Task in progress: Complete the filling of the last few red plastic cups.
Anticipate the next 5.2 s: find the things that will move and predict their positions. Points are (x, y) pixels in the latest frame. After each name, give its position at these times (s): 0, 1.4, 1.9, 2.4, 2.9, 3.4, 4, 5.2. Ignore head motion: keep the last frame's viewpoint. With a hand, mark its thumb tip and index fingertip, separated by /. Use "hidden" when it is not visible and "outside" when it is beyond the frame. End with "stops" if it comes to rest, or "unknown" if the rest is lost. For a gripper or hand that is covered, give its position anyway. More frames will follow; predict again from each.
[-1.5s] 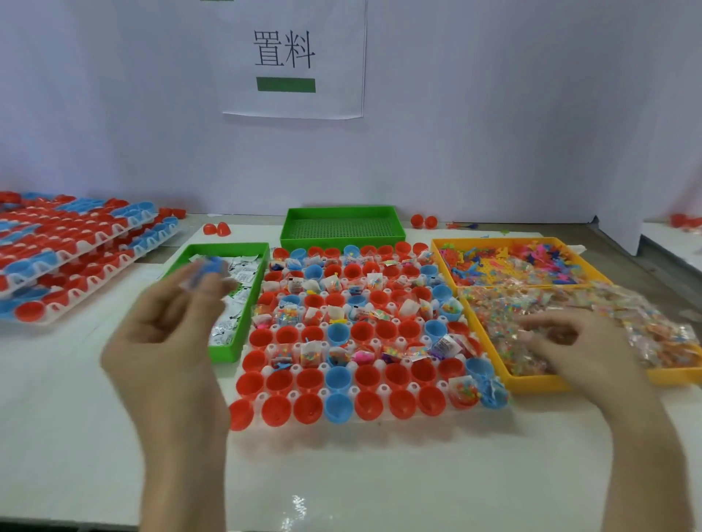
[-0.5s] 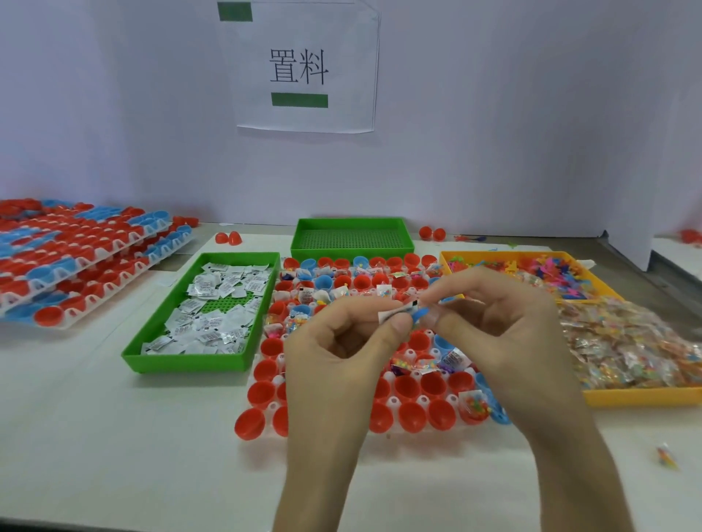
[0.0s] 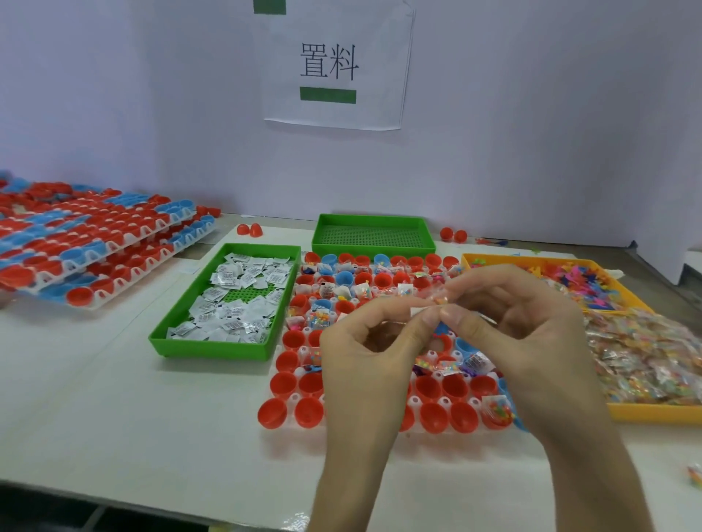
blue toy bundled with a white slip: (432, 320) (434, 307) (441, 309) (427, 314) (420, 313) (383, 323) (290, 345) (292, 355)
left hand: (438, 307)/(442, 302) (449, 327)/(429, 309) (431, 318)/(420, 288) (419, 311)/(418, 303) (415, 312)/(417, 312) (396, 332)/(398, 304) (291, 344)/(291, 337) (299, 365)/(294, 356)
right hand: (443, 312)/(446, 291) (442, 297)/(446, 291) (450, 301)/(457, 290) (434, 311)/(437, 299) (424, 314)/(437, 284) (395, 322)/(406, 300) (456, 283)/(458, 276) (471, 285)/(469, 281)

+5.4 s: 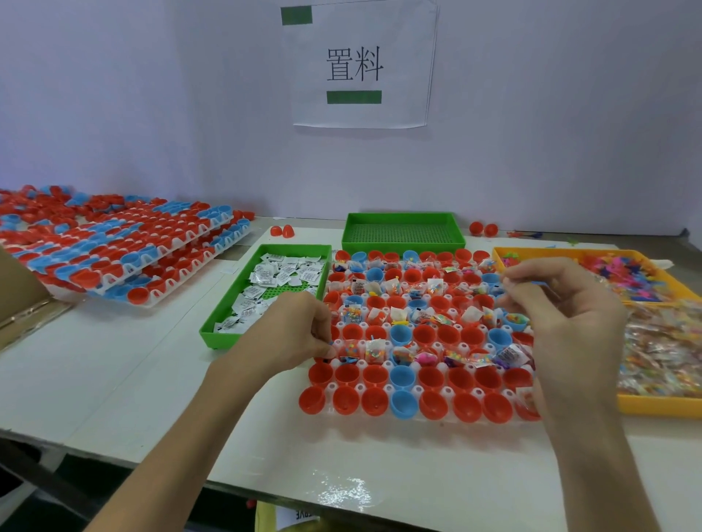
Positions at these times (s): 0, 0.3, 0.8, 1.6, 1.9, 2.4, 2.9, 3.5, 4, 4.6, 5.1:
white paper slip: hidden hidden hidden hidden hidden hidden hidden (308, 252) (441, 293) (481, 303) (471, 285)
clear packet of colorful candy: hidden hidden hidden hidden hidden hidden hidden (592, 336) (601, 339) (484, 310) (470, 294)
left hand: (336, 355)/(328, 347) (333, 358)/(329, 345) (332, 354)/(329, 344) (323, 350)/(332, 352) (324, 350)/(331, 344) (297, 303)/(309, 298) (301, 293)/(294, 293) (310, 252)/(302, 252) (439, 295)/(438, 288) (469, 297)/(494, 289) (466, 286)/(473, 283)
right hand: (509, 276)/(507, 271) (526, 274)/(525, 268) (532, 274)/(529, 269) (531, 275)/(529, 271) (531, 276)/(530, 270) (581, 282)/(575, 274) (585, 344)/(595, 343) (598, 338)/(592, 326) (601, 341)/(599, 323) (489, 319)/(500, 302) (560, 257)/(550, 252)

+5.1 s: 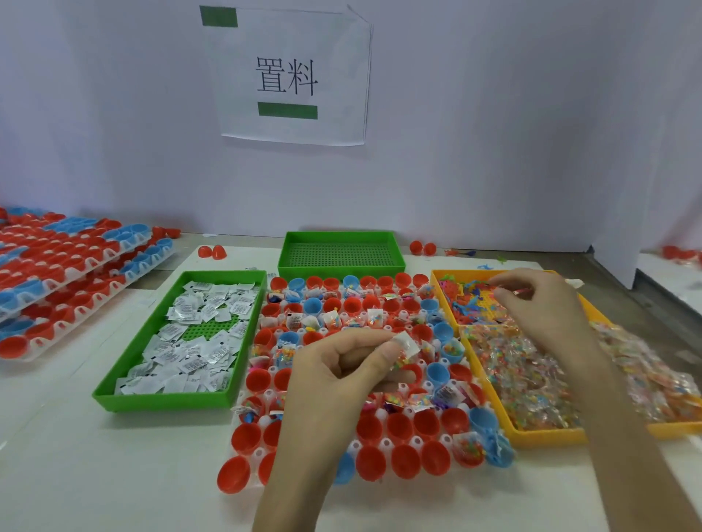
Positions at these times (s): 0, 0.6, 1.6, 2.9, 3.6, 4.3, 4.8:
white paper slip: (405, 346) (380, 343) (364, 355) (245, 442) (255, 449) (243, 449) (245, 446)
clear packet of colorful candy: (404, 356) (382, 362) (367, 368) (243, 452) hidden hidden hidden
small blue plastic toy: hidden hidden (381, 352) (253, 432) (249, 446) (250, 442) (251, 440)
left hand: (399, 349)/(407, 341) (375, 346)/(375, 330) (359, 373)/(356, 356) (258, 488)/(210, 447) (249, 496)/(219, 464) (258, 492)/(232, 464) (257, 496)/(238, 460)
right hand: (492, 290)/(483, 285) (493, 292)/(487, 298) (375, 372)/(368, 364) (240, 445)/(228, 436) (223, 466)/(209, 466) (231, 457)/(217, 455) (240, 458)/(221, 451)

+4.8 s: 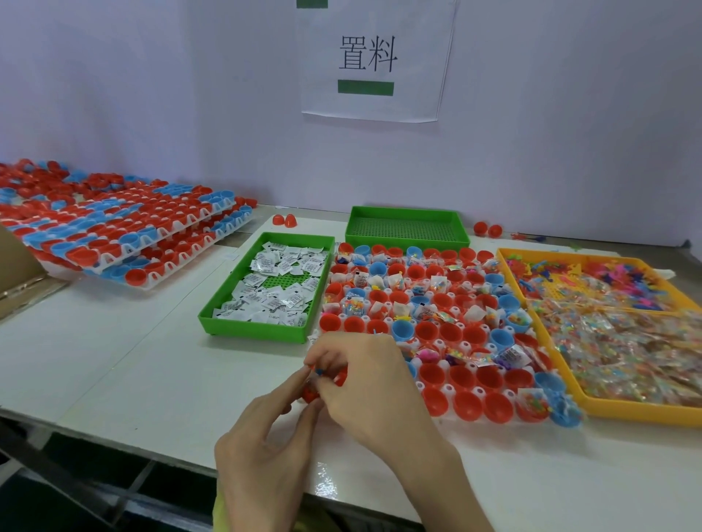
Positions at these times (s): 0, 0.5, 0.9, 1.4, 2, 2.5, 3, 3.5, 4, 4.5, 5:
white paper slip: hidden hidden hidden hidden (272, 281) (260, 279) (262, 274) (309, 242) (465, 266) (429, 275) (422, 275)
clear packet of colorful candy: hidden hidden hidden (565, 337) (596, 322) (624, 319) (618, 303) (566, 277) (471, 278) (432, 279) (424, 272)
left hand: (326, 414)/(317, 374) (326, 412)/(307, 372) (320, 404)/(294, 365) (300, 298)/(298, 287) (285, 274)/(287, 273) (280, 269)/(282, 267) (279, 271)/(277, 265) (307, 244)/(305, 231) (463, 277)/(461, 260) (427, 277)/(425, 263) (417, 277)/(416, 263)
right hand: (315, 376)/(301, 366) (303, 379)/(294, 358) (415, 314)/(407, 302) (563, 343)/(568, 331) (596, 320)/(603, 320) (634, 311)/(646, 310) (625, 299)/(634, 294) (568, 276)/(585, 270) (479, 278)/(495, 270) (518, 260)/(518, 248) (529, 282)/(526, 284)

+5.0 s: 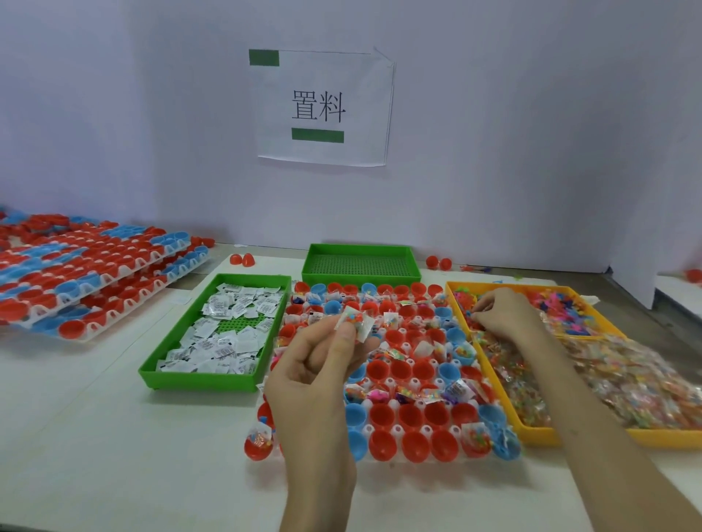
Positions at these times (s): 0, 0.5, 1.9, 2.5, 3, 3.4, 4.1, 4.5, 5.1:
white paper slip: (355, 322) (364, 334) (395, 341) (354, 328) (322, 408) (301, 421) hidden hidden (279, 435)
clear packet of colorful candy: (356, 320) (364, 331) (398, 341) (354, 334) (324, 414) hidden hidden hidden hidden
small red plastic toy: hidden (466, 309) (398, 322) (356, 332) (318, 403) hidden hidden hidden hidden
left hand: (351, 325)/(349, 312) (359, 334)/(357, 320) (396, 348)/(394, 330) (362, 341)/(348, 330) (311, 444)/(313, 343) (304, 449)/(318, 359) (299, 451)/(312, 366) (290, 448)/(309, 364) (297, 447)/(312, 369)
right hand: (474, 313)/(472, 315) (466, 311)/(463, 307) (411, 324)/(400, 314) (356, 346)/(359, 318) (321, 397)/(310, 393) (296, 420)/(280, 413) (285, 433)/(263, 406) (285, 428)/(266, 407) (290, 425)/(274, 411)

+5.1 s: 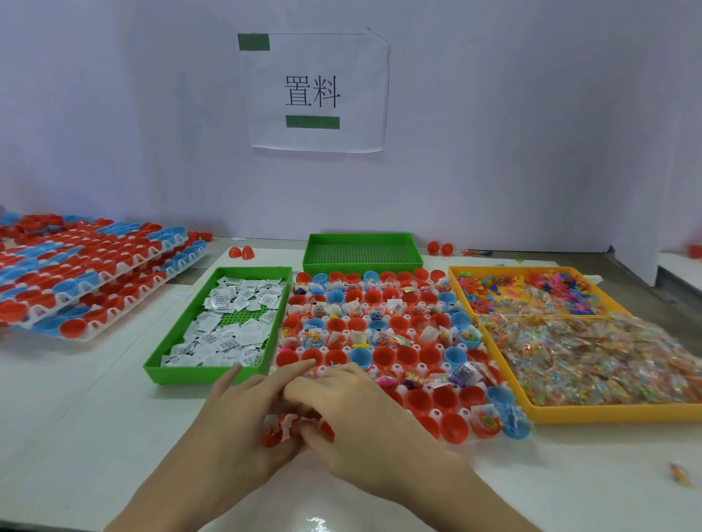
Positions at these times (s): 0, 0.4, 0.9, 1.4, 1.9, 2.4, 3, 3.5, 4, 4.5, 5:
white paper slip: (290, 424) (293, 423) (306, 421) (306, 421) (306, 421) (306, 421) (306, 421) hidden hidden hidden hidden
white paper slip: hidden hidden hidden (253, 316) (251, 295) (329, 268) (412, 297) (419, 343) (404, 327) (400, 319) (404, 324)
clear packet of colorful candy: hidden hidden hidden (504, 320) (528, 302) (488, 272) (415, 304) (416, 332) (403, 333) stops
left hand: (309, 436)/(320, 358) (315, 438)/(322, 373) (255, 331)/(265, 317) (259, 321)/(255, 321) (255, 292)/(247, 296) (325, 273)/(336, 283) (403, 299)/(434, 326) (418, 326)/(428, 362) (403, 335)/(402, 319) (390, 328)/(392, 315) (395, 330)/(396, 317)
right hand: (301, 414)/(284, 402) (299, 415)/(282, 395) (497, 315)/(498, 311) (514, 320)/(510, 312) (529, 299)/(535, 300) (492, 268)/(500, 256) (420, 312)/(418, 284) (424, 328)/(427, 303) (411, 325)/(411, 310) (487, 304)/(482, 299) (499, 280)/(502, 280)

